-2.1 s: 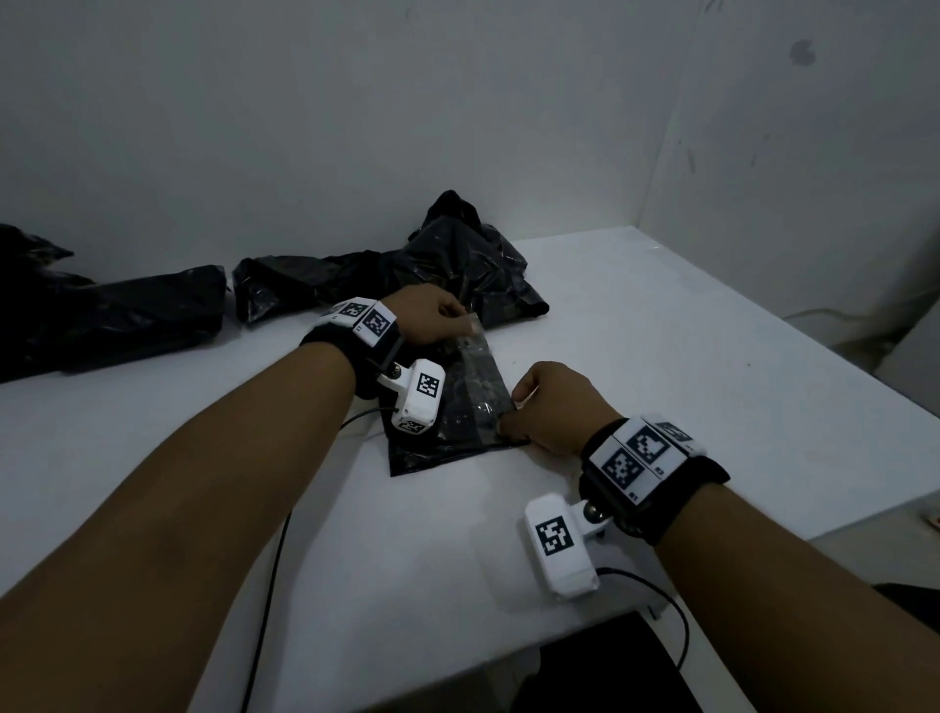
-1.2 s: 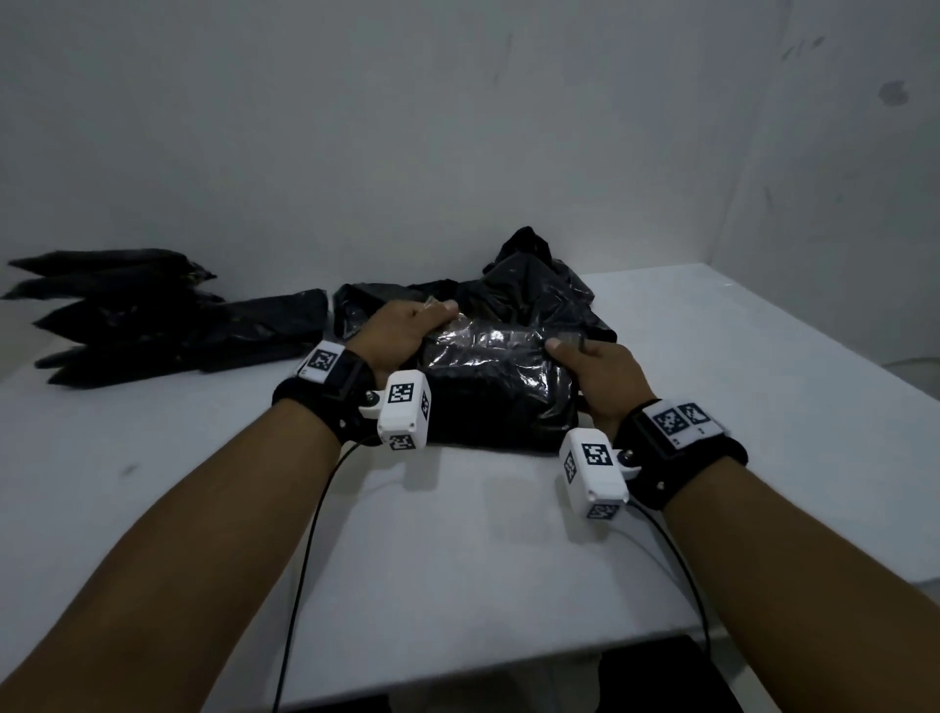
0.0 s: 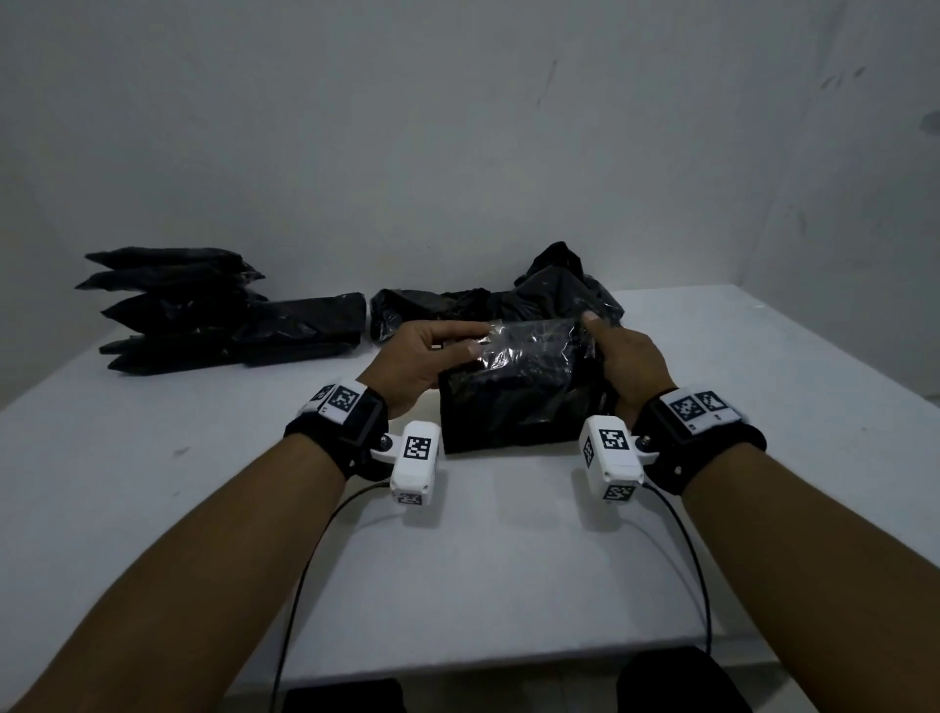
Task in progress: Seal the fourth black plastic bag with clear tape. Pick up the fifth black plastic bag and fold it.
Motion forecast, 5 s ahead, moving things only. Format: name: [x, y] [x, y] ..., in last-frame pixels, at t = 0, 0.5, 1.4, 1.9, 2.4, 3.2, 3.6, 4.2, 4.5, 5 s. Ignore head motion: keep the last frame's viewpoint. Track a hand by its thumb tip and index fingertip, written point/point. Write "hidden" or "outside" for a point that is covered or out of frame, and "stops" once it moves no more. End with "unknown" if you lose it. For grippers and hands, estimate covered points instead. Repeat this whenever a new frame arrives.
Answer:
black plastic bag: [520, 385] [518, 391] [418, 370] [323, 299] [293, 300] [308, 307] stops
black plastic bag: [423, 306] [423, 306] [423, 306] [423, 306] [423, 306] [423, 306] [423, 301] [487, 272] [498, 293] [498, 323]
left hand: [476, 348]/[488, 330] [488, 354]/[494, 325] [377, 339]/[378, 305] [277, 388]/[245, 373] [289, 427]/[249, 373] [392, 411]/[354, 364] [411, 415]/[372, 366] [407, 377]/[370, 357] [429, 321]/[408, 302] [480, 351]/[459, 297]
right hand: [580, 314]/[570, 332] [547, 328]/[558, 349] [481, 361]/[478, 363] [387, 296]/[380, 305] [342, 288]/[358, 288] [457, 318]/[465, 330] [448, 301]/[457, 297] [529, 247]/[516, 255] [531, 239]/[517, 250] [526, 184]/[534, 196]

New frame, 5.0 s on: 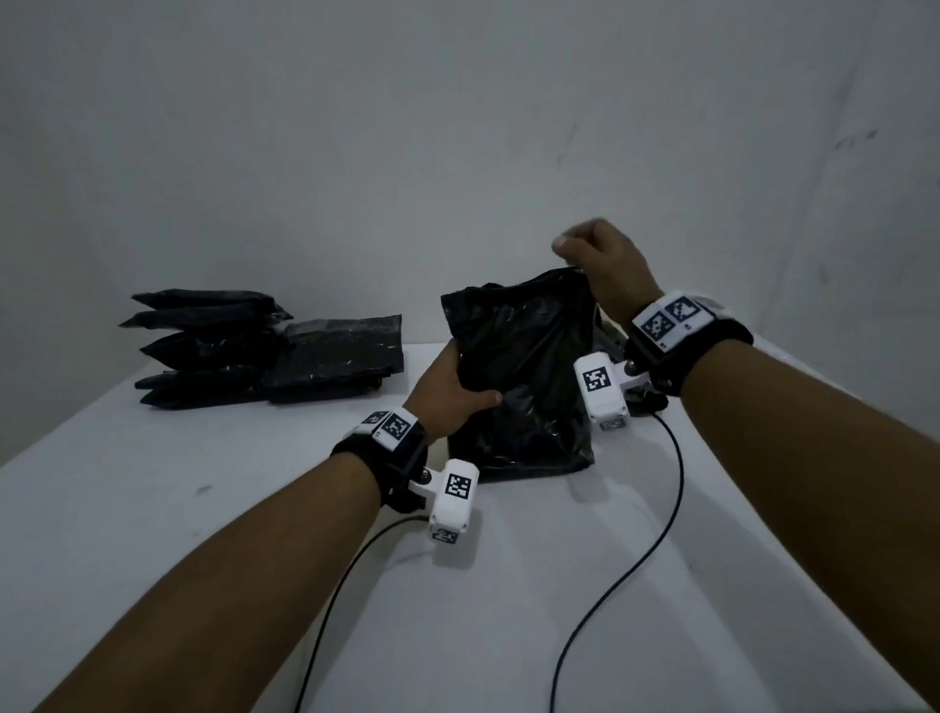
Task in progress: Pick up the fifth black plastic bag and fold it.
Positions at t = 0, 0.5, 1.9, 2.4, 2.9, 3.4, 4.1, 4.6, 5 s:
black plastic bag: [521, 375] [508, 384] [454, 292] [468, 345] [486, 347] [496, 343] [503, 341] [487, 354] [499, 365]
left hand: [501, 399]/[481, 344] [496, 384]/[476, 316] [451, 370]/[457, 363] [406, 223]/[392, 233] [410, 202]/[417, 205] [479, 243]/[480, 249] [520, 219]/[502, 212] [461, 360]/[456, 359] [444, 331]/[462, 334]
right hand: [549, 242]/[556, 252] [466, 324]/[476, 316] [524, 360]/[525, 357] [543, 387]/[537, 373] [548, 397]/[542, 384] [550, 397]/[546, 381] [542, 350]/[540, 356] [541, 368]/[535, 368] [552, 324]/[546, 345]

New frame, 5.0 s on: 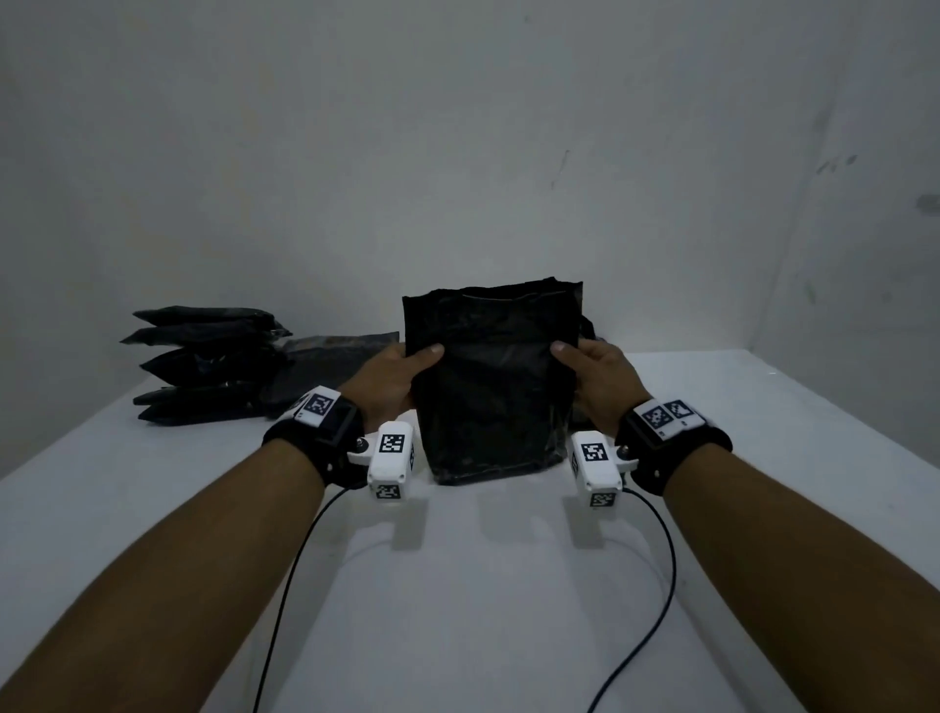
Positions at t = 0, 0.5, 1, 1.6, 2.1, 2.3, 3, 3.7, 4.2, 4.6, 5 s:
black plastic bag: [495, 382] [497, 382] [497, 412] [492, 429] [491, 434] [495, 434] [495, 434] [499, 442] [498, 444] [511, 430] [509, 371]
left hand: [442, 348]/[459, 351] [444, 382]/[454, 366] [434, 385]/[452, 367] [428, 411]/[438, 400] [442, 390]/[448, 414] [448, 421]/[452, 419] [431, 382]/[450, 399] [452, 442]/[428, 388] [475, 400]/[474, 345] [484, 451]/[505, 395] [512, 399]/[484, 356]
right hand: [547, 341]/[541, 362] [551, 355]/[544, 344] [582, 333]/[558, 361] [548, 396]/[543, 392] [543, 390]/[546, 398] [539, 382]/[537, 390] [553, 380]/[540, 392] [540, 427]/[539, 420] [537, 404]/[531, 397] [534, 379]/[534, 376] [520, 389]/[519, 383]

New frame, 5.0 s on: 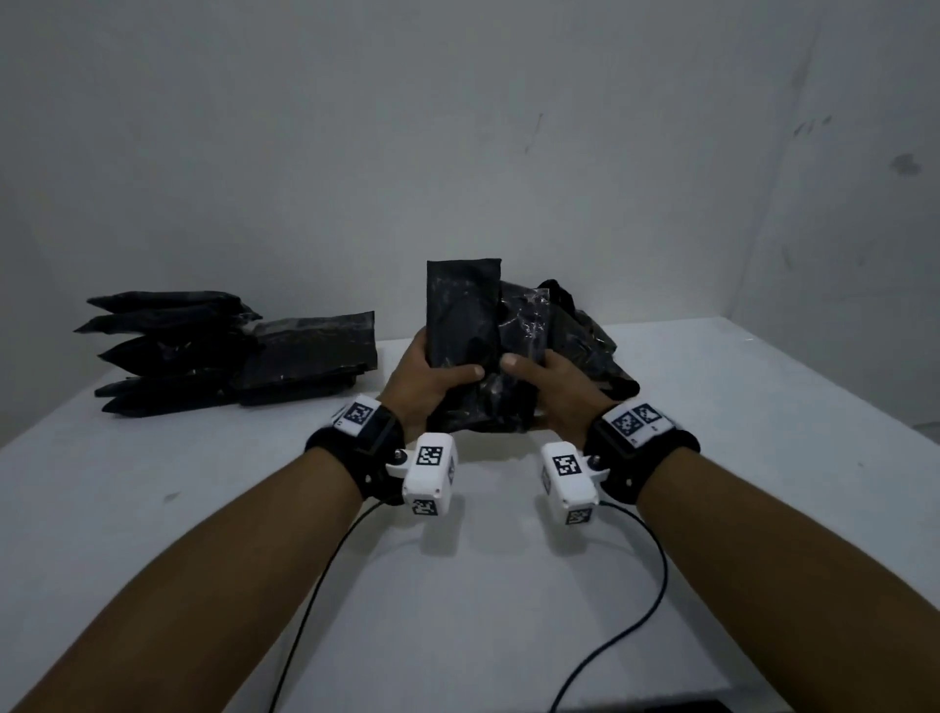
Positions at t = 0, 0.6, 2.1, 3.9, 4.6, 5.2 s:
black plastic bag: [483, 345] [487, 367] [590, 380] [780, 353] [789, 353] [766, 355]
left hand: [488, 374]/[458, 331] [455, 299]/[464, 319] [549, 424]/[573, 350] [735, 412]/[737, 336] [746, 411]/[745, 337] [722, 415]/[728, 340]
right hand: [495, 363]/[494, 357] [489, 415]/[499, 354] [627, 313]/[604, 330] [851, 381]/[852, 370] [839, 378]/[859, 393] [862, 361]/[863, 348]

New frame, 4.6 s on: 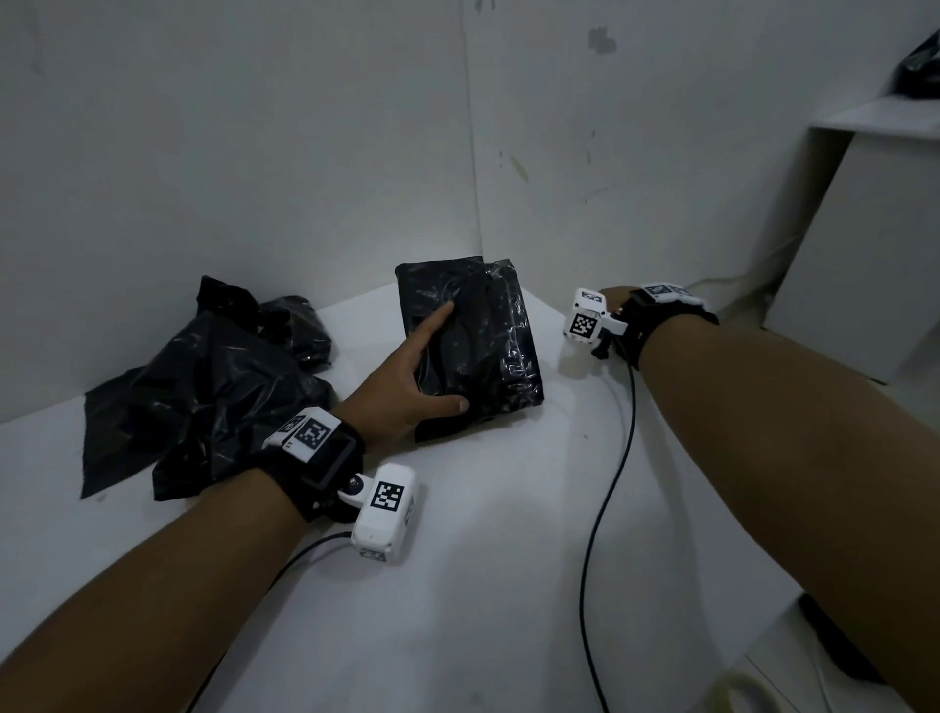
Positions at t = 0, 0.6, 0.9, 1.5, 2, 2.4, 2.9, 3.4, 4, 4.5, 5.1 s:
black plastic bag: [472, 344] [442, 356] [417, 364] [235, 459] outside outside outside stops
strip of clear tape: hidden hidden hidden [408, 248] [149, 428] [70, 500] [18, 551] outside outside outside [13, 546]
left hand: [466, 409]/[454, 307] [443, 421]/[432, 318] [426, 427]/[413, 322] [313, 490]/[282, 362] [120, 667]/[108, 513] outside/[31, 558] outside/[21, 580] outside outside/[22, 485] outside outside
right hand: [566, 321]/[591, 327] [589, 290]/[590, 271] [582, 282]/[590, 257] [405, 247]/[410, 177] [165, 401]/[134, 294] [74, 446]/[46, 357] outside/[10, 393] outside/[24, 416] [45, 471]/outside [43, 459]/outside [14, 461]/outside

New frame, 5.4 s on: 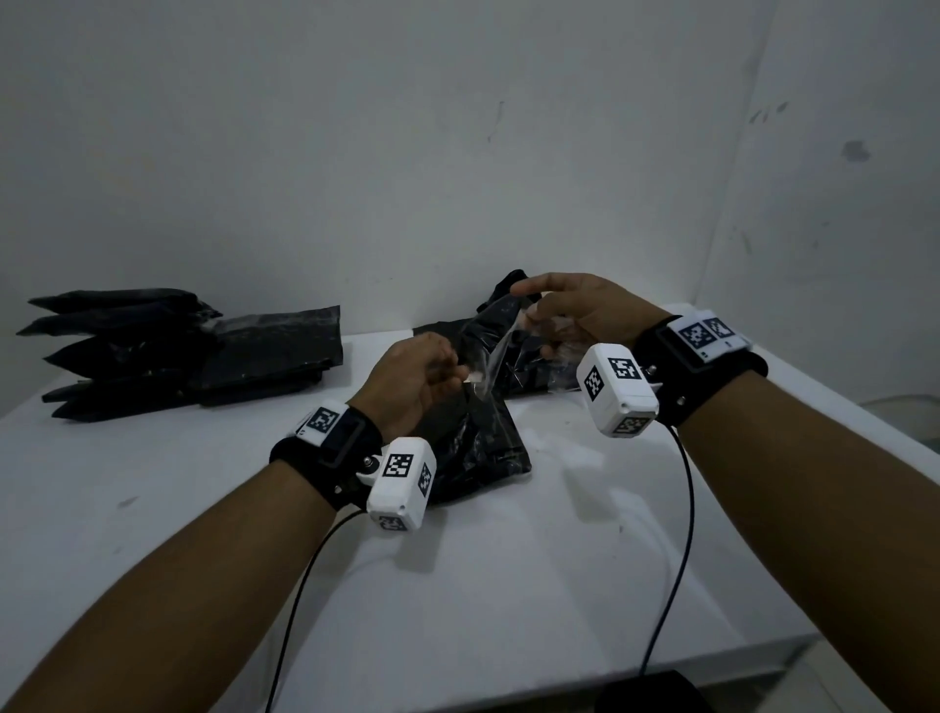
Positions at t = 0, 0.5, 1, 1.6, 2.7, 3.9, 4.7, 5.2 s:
strip of clear tape: [496, 357] [496, 362] [478, 340] [465, 347] [475, 360] [474, 375] [472, 404] [467, 414]
left hand: [445, 353]/[451, 356] [477, 350]/[464, 377] [415, 334]/[422, 348] [403, 325]/[436, 344] [439, 371]/[433, 313] [448, 300]/[445, 312] [458, 360]/[458, 343] [453, 377]/[437, 345]
right hand: [531, 313]/[516, 296] [528, 325]/[514, 309] [536, 333]/[541, 322] [533, 337]/[525, 318] [521, 353]/[526, 338] [484, 374]/[493, 348] [489, 444]/[498, 419] [493, 447]/[504, 423]

